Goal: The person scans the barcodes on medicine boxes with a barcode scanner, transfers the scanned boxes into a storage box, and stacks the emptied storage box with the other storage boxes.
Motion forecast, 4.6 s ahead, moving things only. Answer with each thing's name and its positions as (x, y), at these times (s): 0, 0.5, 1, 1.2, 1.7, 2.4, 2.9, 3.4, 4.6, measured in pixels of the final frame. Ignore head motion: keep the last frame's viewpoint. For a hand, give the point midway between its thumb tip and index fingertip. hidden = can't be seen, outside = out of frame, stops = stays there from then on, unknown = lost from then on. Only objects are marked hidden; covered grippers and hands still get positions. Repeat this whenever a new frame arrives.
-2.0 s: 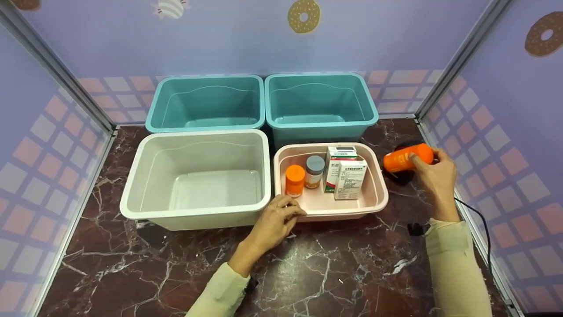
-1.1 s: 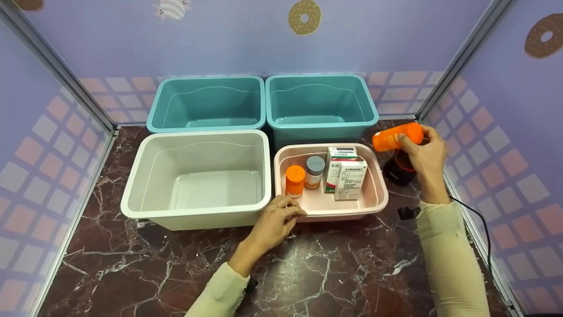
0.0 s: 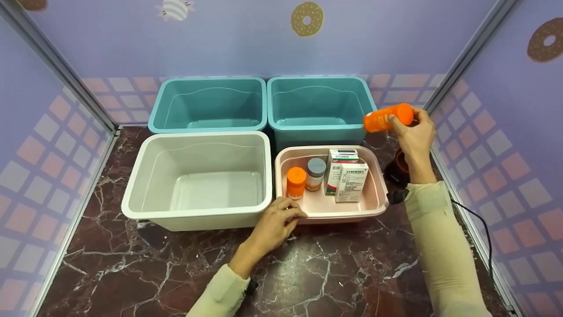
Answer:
orange medicine bottle: (388, 118) (379, 111) (372, 108) (370, 109) (363, 112) (358, 113) (355, 115) (341, 119) (341, 119)
right hand: (394, 110) (384, 102) (376, 100) (372, 100) (364, 103) (357, 105) (355, 107) (357, 107) (351, 113)

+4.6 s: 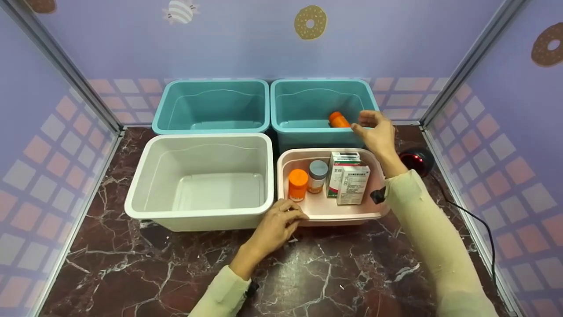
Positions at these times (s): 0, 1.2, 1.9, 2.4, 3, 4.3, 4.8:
right hand: (353, 116) (330, 138) (314, 159) (305, 172) (301, 177) (302, 186) (299, 188)

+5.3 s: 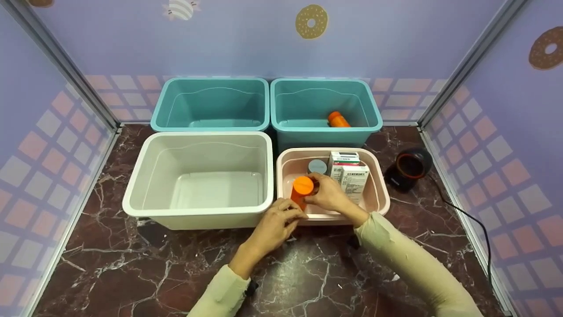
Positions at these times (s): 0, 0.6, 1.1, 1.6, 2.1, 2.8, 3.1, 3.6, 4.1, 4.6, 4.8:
orange medicine bottle: (301, 192) (310, 187) (318, 181) (331, 177) (342, 173) (363, 166) (374, 162) (389, 159) (399, 158) (406, 160) (408, 162)
right hand: (301, 185) (309, 180) (318, 172) (329, 167) (342, 163) (363, 156) (375, 153) (391, 149) (399, 149) (408, 150) (410, 152)

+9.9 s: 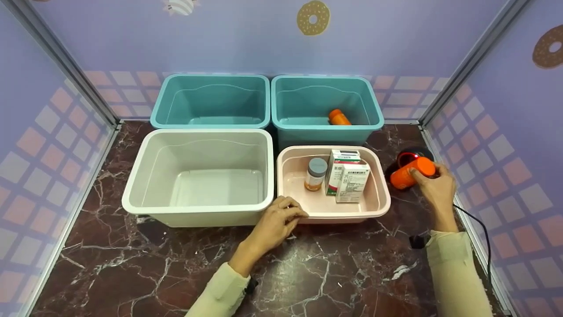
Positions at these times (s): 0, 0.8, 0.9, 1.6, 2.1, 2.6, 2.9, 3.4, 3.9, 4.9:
orange medicine bottle: (412, 173) (412, 173) (413, 172) (413, 175) (416, 175) (413, 168) (412, 164) (408, 153) (403, 143) (391, 124)
right hand: (417, 164) (420, 165) (421, 164) (422, 167) (424, 168) (421, 162) (421, 157) (415, 145) (410, 135) (396, 116)

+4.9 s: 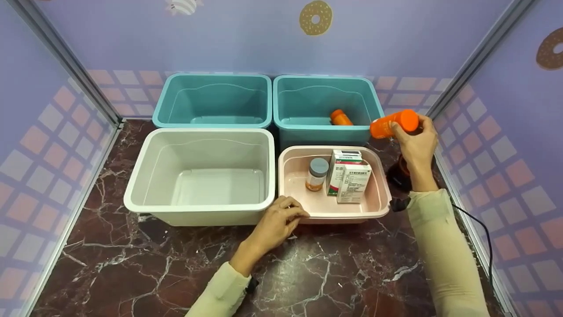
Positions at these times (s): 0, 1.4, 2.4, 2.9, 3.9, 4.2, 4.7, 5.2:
orange medicine bottle: (393, 124) (374, 110) (361, 114) hidden hidden hidden hidden hidden
right hand: (398, 117) (378, 101) (362, 106) (362, 108) (347, 125) (343, 130) (336, 143) (324, 162)

